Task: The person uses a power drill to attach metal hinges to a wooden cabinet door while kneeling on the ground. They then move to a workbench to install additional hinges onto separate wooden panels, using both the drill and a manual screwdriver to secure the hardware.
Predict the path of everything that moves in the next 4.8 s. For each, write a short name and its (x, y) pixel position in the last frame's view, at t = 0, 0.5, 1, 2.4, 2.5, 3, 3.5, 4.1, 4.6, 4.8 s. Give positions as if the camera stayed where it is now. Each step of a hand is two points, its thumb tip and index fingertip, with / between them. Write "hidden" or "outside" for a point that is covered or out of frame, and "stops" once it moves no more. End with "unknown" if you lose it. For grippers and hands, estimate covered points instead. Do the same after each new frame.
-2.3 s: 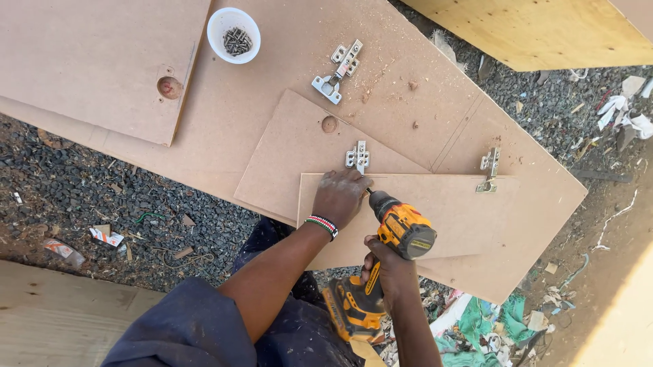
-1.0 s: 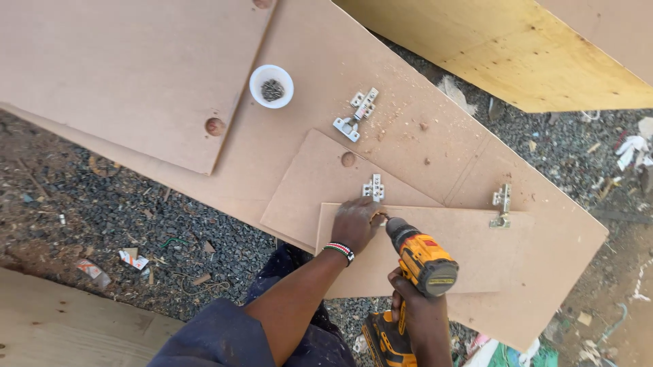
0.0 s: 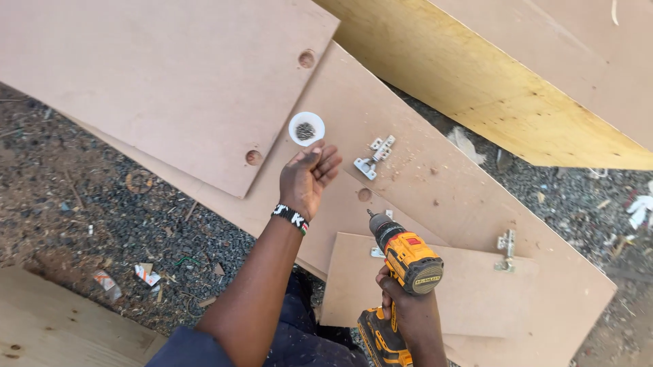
orange cordless drill: (402, 275) (512, 333) (569, 335) (551, 333) (553, 333) (555, 334) (555, 342) (566, 353) (543, 344) (539, 340)
brassy silver cabinet hinge: (506, 250) (506, 250) (508, 254) (497, 265) (496, 264) (495, 264) (494, 264) (496, 266) (503, 277) (503, 277)
small rectangular MDF door panel: (428, 287) (428, 287) (413, 284) (400, 288) (397, 286) (392, 284) (390, 284) (394, 287) (403, 291) (390, 285)
left hand: (320, 147)/(323, 142) (445, 261)/(442, 266) (499, 273)/(501, 257) (499, 289)/(500, 282) (495, 288)/(499, 283) (496, 288)/(498, 285) (498, 285)/(497, 288) (499, 284)/(496, 283) (467, 268)/(476, 274) (479, 280)/(484, 274)
right hand: (380, 279)/(382, 280) (490, 325)/(490, 320) (547, 331)/(542, 327) (534, 341)/(548, 354) (535, 339)/(546, 347) (535, 342)/(547, 351) (538, 351)/(533, 344) (544, 357)/(539, 349) (523, 348)/(518, 341) (520, 345)/(515, 338)

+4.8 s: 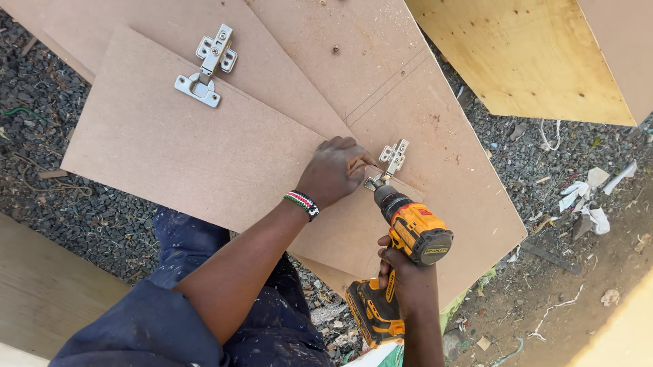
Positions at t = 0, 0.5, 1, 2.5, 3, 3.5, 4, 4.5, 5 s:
orange cordless drill: (408, 251) (407, 249) (409, 247) (403, 239) (367, 176) (301, 95) (269, 80) outside outside
small rectangular MDF door panel: (242, 155) (243, 155) (245, 156) (267, 174) (271, 165) stops
left hand: (363, 170)/(371, 163) (366, 185)/(366, 174) (365, 186)/(368, 174) (364, 175)/(370, 173) (242, 75)/(253, 72) outside outside outside outside
right hand: (383, 253)/(381, 245) (384, 247)/(379, 242) (379, 245)/(377, 243) (377, 256)/(377, 252) (320, 206)/(319, 198) (165, 43)/(174, 46) (106, 61)/(129, 85) outside outside

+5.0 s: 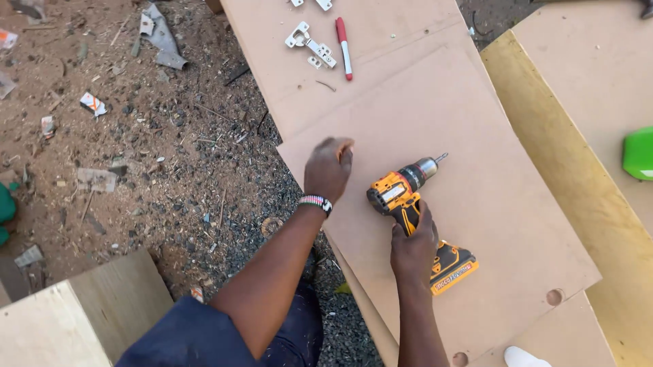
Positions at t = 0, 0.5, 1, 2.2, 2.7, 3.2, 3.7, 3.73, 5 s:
orange cordless drill: (410, 212) (407, 214) (362, 174) (362, 174) hidden hidden hidden hidden hidden
long thin metal nail: (326, 86) (336, 93) outside outside outside outside outside outside outside
left hand: (351, 150)/(353, 142) (337, 96)/(335, 96) outside outside outside outside outside outside outside
right hand: (398, 225)/(423, 199) (390, 179)/(407, 154) outside outside outside outside outside outside outside

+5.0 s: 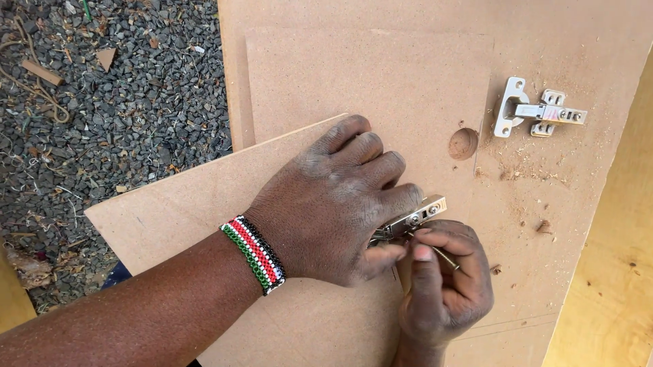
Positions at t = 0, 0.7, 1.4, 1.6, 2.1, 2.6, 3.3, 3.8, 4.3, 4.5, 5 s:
silver cabinet hinge: (413, 219) (407, 211) (408, 211) (408, 212) (412, 211) (412, 210) (410, 219) (382, 215) stops
brassy silver cabinet hinge: outside outside outside outside outside outside outside outside outside outside (411, 363)
long thin metal nail: (439, 252) (430, 246) (434, 247) (439, 246) (433, 242) (437, 240) (477, 283) outside outside outside outside
small rectangular MDF door panel: (291, 301) (282, 305) (283, 307) (281, 307) (282, 306) (283, 303) (309, 318) (314, 351) stops
left hand: (408, 256)/(405, 201) (390, 242)/(399, 209) (390, 243)/(398, 210) (388, 244)/(395, 210) (393, 244)/(395, 210) (393, 244)/(401, 208) (413, 236)/(410, 195) (433, 333)/(427, 323) outside outside (404, 362)/(398, 347)
right hand: (425, 246)/(423, 240) (416, 236)/(412, 230) (419, 238)/(412, 237) (422, 241)/(421, 234) (418, 232)/(413, 229) (423, 233)/(419, 228) (462, 268)/(449, 266) outside outside outside outside

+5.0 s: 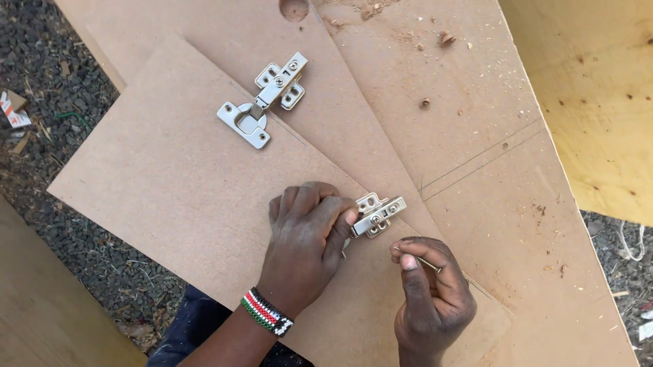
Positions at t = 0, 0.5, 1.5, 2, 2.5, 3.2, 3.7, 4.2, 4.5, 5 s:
brassy silver cabinet hinge: (371, 218) (365, 213) (366, 212) (366, 213) (367, 213) (366, 213) (369, 221) (261, 306) (124, 365) outside
long thin metal nail: (423, 261) (384, 239) (390, 240) (393, 238) (395, 239) (400, 242) (422, 233) (349, 354) outside outside
left hand: (354, 215)/(355, 211) (352, 230)/(345, 221) (352, 232)/(342, 226) (353, 233)/(343, 226) (354, 235)/(345, 225) (353, 234)/(345, 226) (359, 240)/(347, 226) (242, 308)/(250, 319) outside outside
right hand: (409, 255)/(403, 249) (372, 230)/(368, 227) (380, 233)/(375, 231) (383, 230)/(378, 225) (385, 231)/(380, 230) (388, 235)/(384, 232) (420, 234)/(412, 222) (356, 344)/(330, 358) outside unknown

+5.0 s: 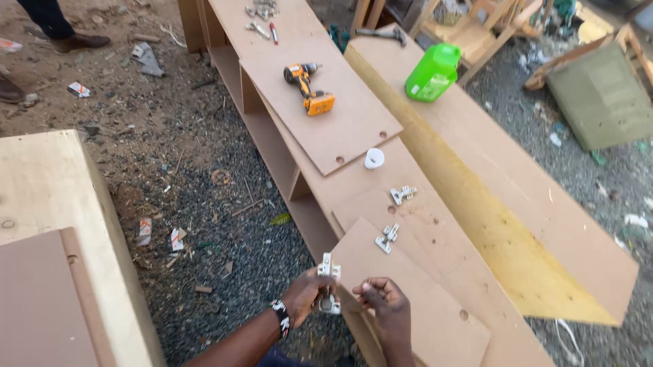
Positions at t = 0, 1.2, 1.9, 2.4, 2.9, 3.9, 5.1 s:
silver cabinet hinge: (388, 238) (388, 238) (383, 244) (366, 215) (361, 169) (340, 169) hidden
brassy silver cabinet hinge: (328, 283) (369, 234) (363, 230) (365, 225) (356, 169) (337, 164) hidden
silver cabinet hinge with pink mark: (403, 195) (403, 195) (403, 195) (403, 195) (403, 197) (345, 173) (240, 17)
long thin metal nail: (369, 291) (420, 255) hidden hidden hidden hidden (284, 54)
left hand: (338, 284)/(339, 275) (372, 221)/(372, 232) (373, 221)/(367, 227) (377, 209)/(368, 211) (371, 167)/(367, 173) (348, 164)/(359, 176) (244, 9)/(243, 18)
right hand: (364, 286)/(363, 288) (417, 254)/(415, 251) (380, 242)/(384, 249) (375, 215)/(371, 214) (397, 199)/(397, 206) (352, 183)/(353, 180) (282, 54)/(281, 52)

